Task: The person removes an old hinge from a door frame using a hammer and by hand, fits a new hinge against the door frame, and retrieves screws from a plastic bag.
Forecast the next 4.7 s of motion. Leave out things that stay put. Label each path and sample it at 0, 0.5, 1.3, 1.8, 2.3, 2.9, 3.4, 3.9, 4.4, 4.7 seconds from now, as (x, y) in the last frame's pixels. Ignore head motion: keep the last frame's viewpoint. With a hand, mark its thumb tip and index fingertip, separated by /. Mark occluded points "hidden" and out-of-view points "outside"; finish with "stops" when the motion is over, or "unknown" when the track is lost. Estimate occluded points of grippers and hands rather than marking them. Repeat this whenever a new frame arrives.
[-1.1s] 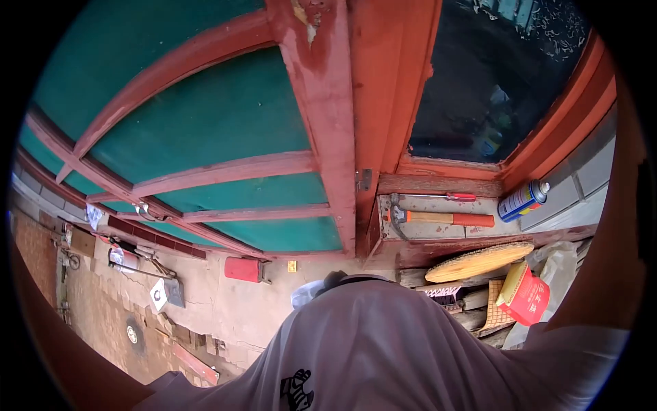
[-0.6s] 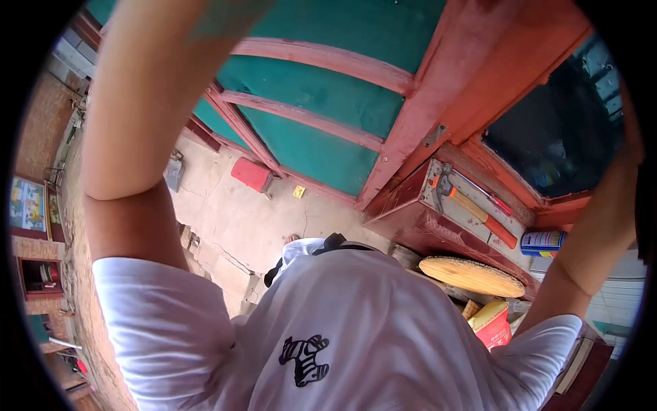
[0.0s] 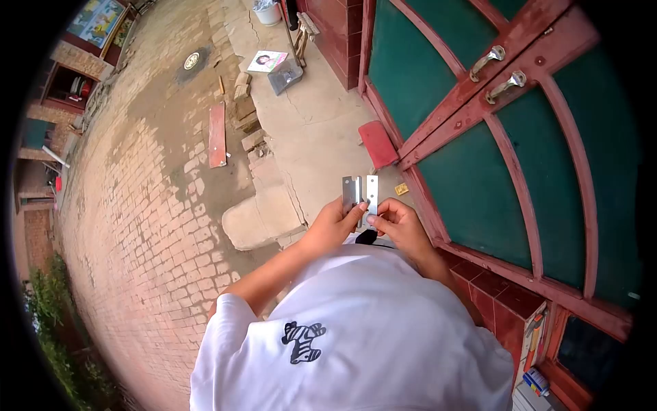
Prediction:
silver metal hinge: (360, 193) (262, 84) outside outside outside stops
left hand: (365, 205)/(362, 211) (263, 82)/(268, 91) outside outside outside outside outside outside stops
right hand: (370, 216)/(375, 216) (303, 81)/(305, 87) outside outside outside outside outside outside outside outside

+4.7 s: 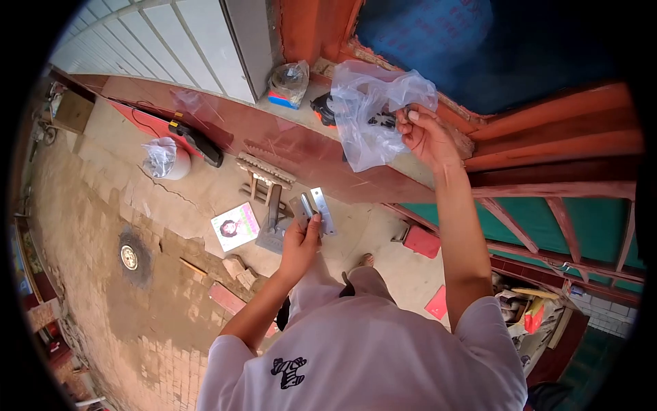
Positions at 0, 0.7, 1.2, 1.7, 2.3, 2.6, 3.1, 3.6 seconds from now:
silver metal hinge: (311, 210) (307, 203) (299, 209) (302, 208) (309, 214) (309, 214) (386, 257) (495, 306)
small dark screws: (403, 115) (374, 120) (395, 114) (389, 115) (383, 117) (397, 103) (453, 246) hidden
left hand: (318, 216)/(318, 228) (311, 209)/(313, 220) (304, 214)/(307, 225) (307, 213)/(310, 223) (316, 221)/(317, 230) (315, 221)/(317, 231) (394, 260)/(392, 263) (496, 310)/(491, 311)
right hand: (410, 114)/(399, 111) (375, 128)/(382, 123) (395, 112)/(397, 119) (380, 117)/(383, 116) (378, 118)/(380, 116) (410, 102)/(402, 108) (463, 258)/(463, 252) (499, 324)/(501, 323)

